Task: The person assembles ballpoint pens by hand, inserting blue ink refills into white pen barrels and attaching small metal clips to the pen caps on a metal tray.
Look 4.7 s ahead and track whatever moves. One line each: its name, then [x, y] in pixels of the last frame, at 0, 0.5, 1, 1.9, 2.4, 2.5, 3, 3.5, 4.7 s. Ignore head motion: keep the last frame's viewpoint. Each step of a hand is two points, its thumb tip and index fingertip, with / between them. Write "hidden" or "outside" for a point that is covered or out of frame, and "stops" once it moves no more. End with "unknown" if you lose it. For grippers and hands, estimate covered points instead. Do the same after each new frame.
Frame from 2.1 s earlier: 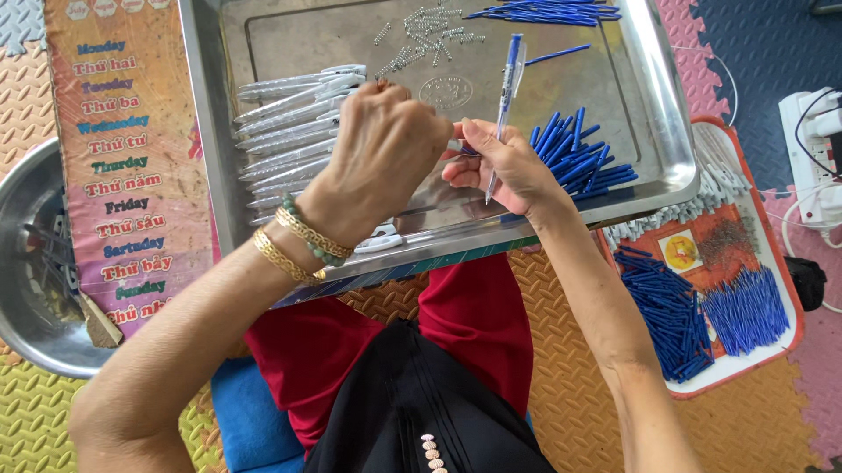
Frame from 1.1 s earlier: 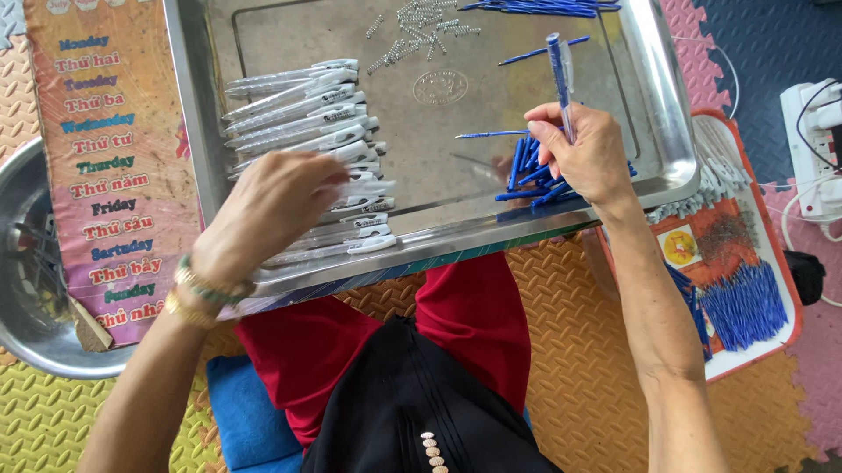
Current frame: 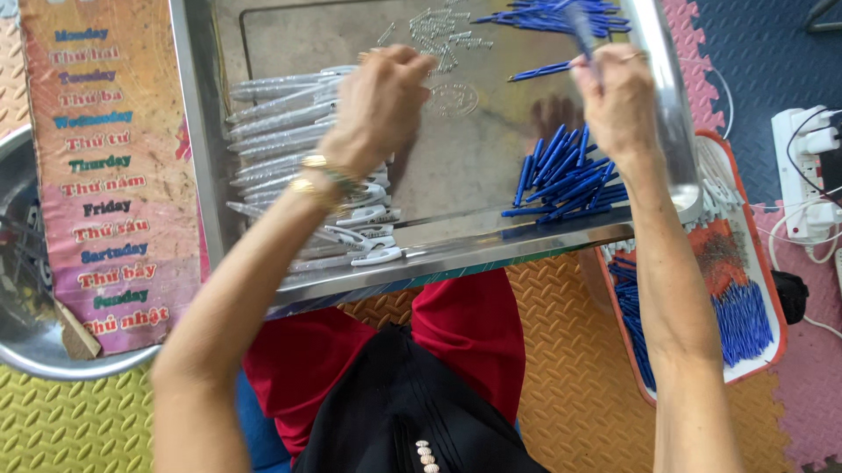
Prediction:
clear pen with blue end: [584, 39] [574, 107] [593, 230] [595, 231] hidden hidden hidden [585, 220] [573, 219]
thin blue ink refill: [545, 71] [551, 49] stops
bunch of white and blue pens: hidden hidden [53, 246] [53, 246] [81, 236] [80, 235] [72, 256] outside [142, 175]
right hand: [579, 67]/[583, 70] [554, 131]/[544, 117] [553, 222]/[534, 221] [571, 208]/[556, 214] [611, 205]/[602, 209] [621, 207]/[609, 212] [582, 208]/[564, 216] [559, 199]/[546, 204] [537, 208]/[520, 218]

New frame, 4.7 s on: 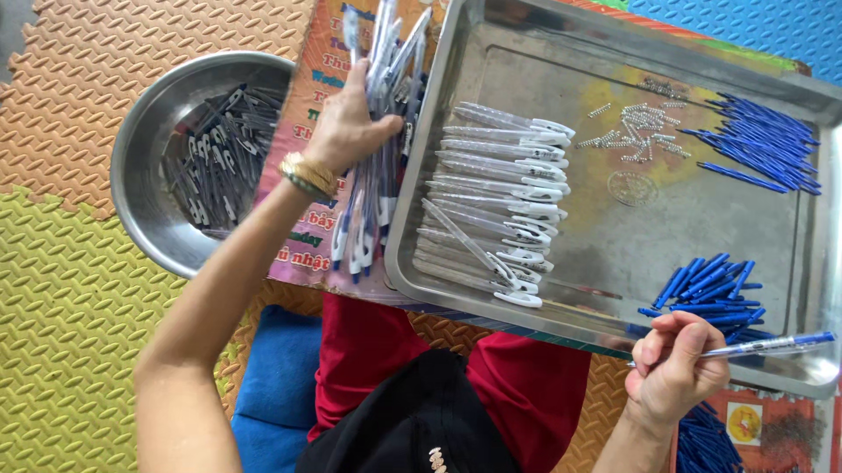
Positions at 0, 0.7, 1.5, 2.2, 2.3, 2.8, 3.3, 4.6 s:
clear pen with blue end: [737, 349] [734, 350] [730, 344] [735, 343] [714, 337] [705, 331] [691, 335] [727, 359]
white and clear retractable pen: hidden hidden [428, 103] [598, 337] [576, 349] [582, 308] [593, 288] [605, 311]
blue plastic pen plunger: hidden hidden [460, 34] [557, 165] [569, 181] [625, 257] [632, 238] [649, 262]
left hand: [396, 119]/[377, 71] [353, 96]/[349, 116] [413, 199]/[419, 160] [544, 354]/[565, 337] [568, 369]/[586, 351] [588, 329]/[596, 310] [599, 299]/[598, 283] [620, 334]/[626, 291]
right hand: [700, 322]/[670, 322] [692, 323]/[668, 321] [689, 321]/[667, 312] [669, 326]/[654, 315] [650, 323]/[637, 312] [703, 330]/[644, 317] [718, 325]/[652, 326] [657, 314]/[658, 319]

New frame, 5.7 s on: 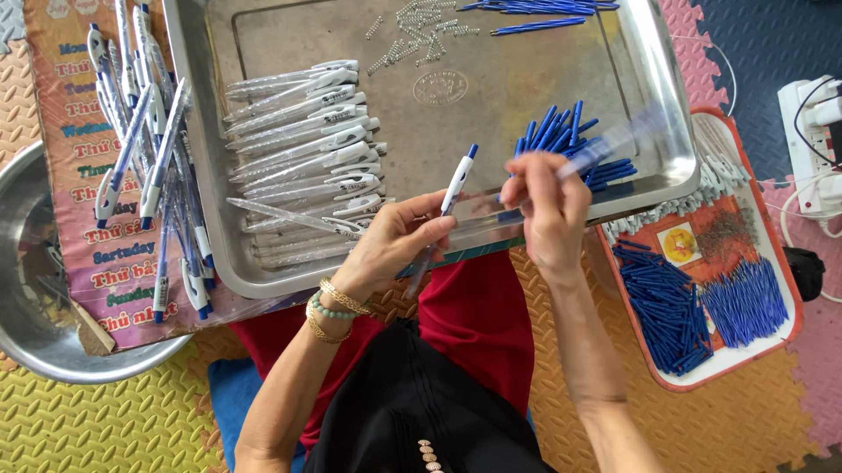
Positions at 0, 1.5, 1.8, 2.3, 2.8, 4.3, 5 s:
clear pen with blue end: [585, 158] [688, 64] [718, 64] [589, 107] [494, 179] [548, 29] [423, 249]
white and clear retractable pen: [443, 213] [455, 224] [415, 228] [417, 217] [326, 202] [313, 226] [313, 226]
blue plastic pen plunger: [472, 151] [602, 121] [623, 120] [572, 150] hidden hidden hidden
thin blue ink refill: hidden [519, 183] [519, 183] [519, 183] [472, 183] [533, 45] [548, 50]
left hand: [452, 220]/[456, 191] [457, 236]/[475, 202] [424, 243]/[436, 210] [423, 233]/[431, 206] [344, 218]/[361, 200] [412, 80]/[417, 81] [448, 286]/[453, 233]
right hand: [532, 159]/[516, 170] [655, 85]/[634, 96] [681, 82]/[658, 94] [572, 122]/[580, 132] [498, 189]/[503, 175] [558, 55]/[565, 42] [443, 268]/[443, 268]

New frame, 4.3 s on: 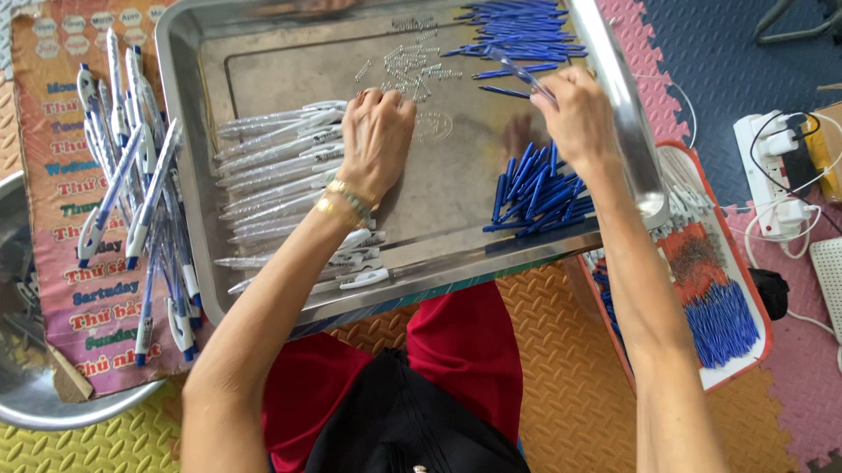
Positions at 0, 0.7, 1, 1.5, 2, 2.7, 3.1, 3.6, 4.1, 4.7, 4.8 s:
clear pen with blue end: [524, 76] [411, 287] [437, 307] [432, 334] [457, 359] [485, 323] [510, 246] [543, 239] [472, 283] [531, 233] [529, 237]
white and clear retractable pen: [153, 192] [153, 192] [153, 192] [153, 192] [153, 192] [175, 181] [281, 222] [391, 221] [387, 210] [404, 259] [404, 262]
left hand: [397, 120]/[402, 121] [437, 324]/[441, 272] [467, 325]/[483, 325] [437, 356]/[452, 350] [403, 369]/[401, 323] [174, 201]/[157, 192] [273, 236]/[284, 221] [388, 225]/[387, 204] [381, 197]/[380, 153] [416, 263]/[422, 207] [415, 262]/[422, 210]
right hand: [534, 100]/[539, 88] [431, 304]/[431, 304] [452, 347]/[446, 314] [483, 357]/[478, 340] [418, 385]/[420, 385] [445, 348]/[440, 350] [468, 271]/[450, 269] [476, 255]/[471, 250] [435, 278]/[432, 278] [444, 236]/[456, 234] [437, 237]/[450, 236]

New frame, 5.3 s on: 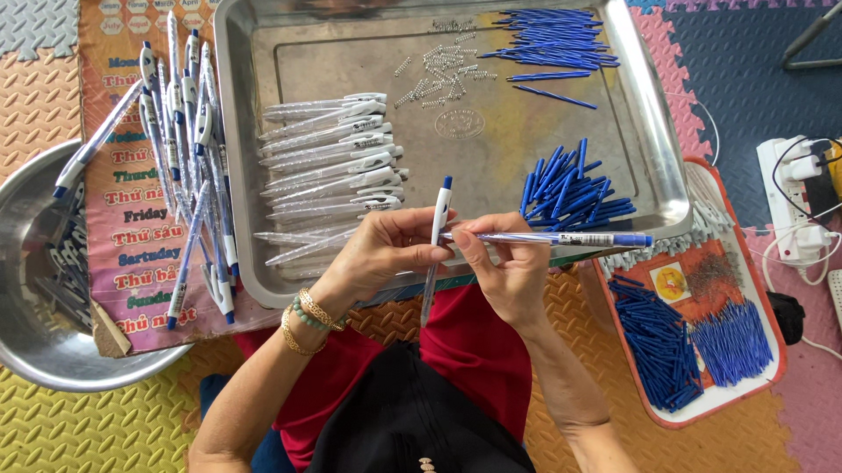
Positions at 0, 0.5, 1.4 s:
clear pen with blue end: [547, 238] [511, 286] [476, 156]
white and clear retractable pen: [435, 250] [426, 248] [405, 271]
left hand: [446, 256]/[453, 209] [438, 252]/[437, 213] [416, 280]/[424, 239]
right hand: [453, 233]/[468, 230] [431, 241]/[443, 240] [445, 185]/[438, 204]

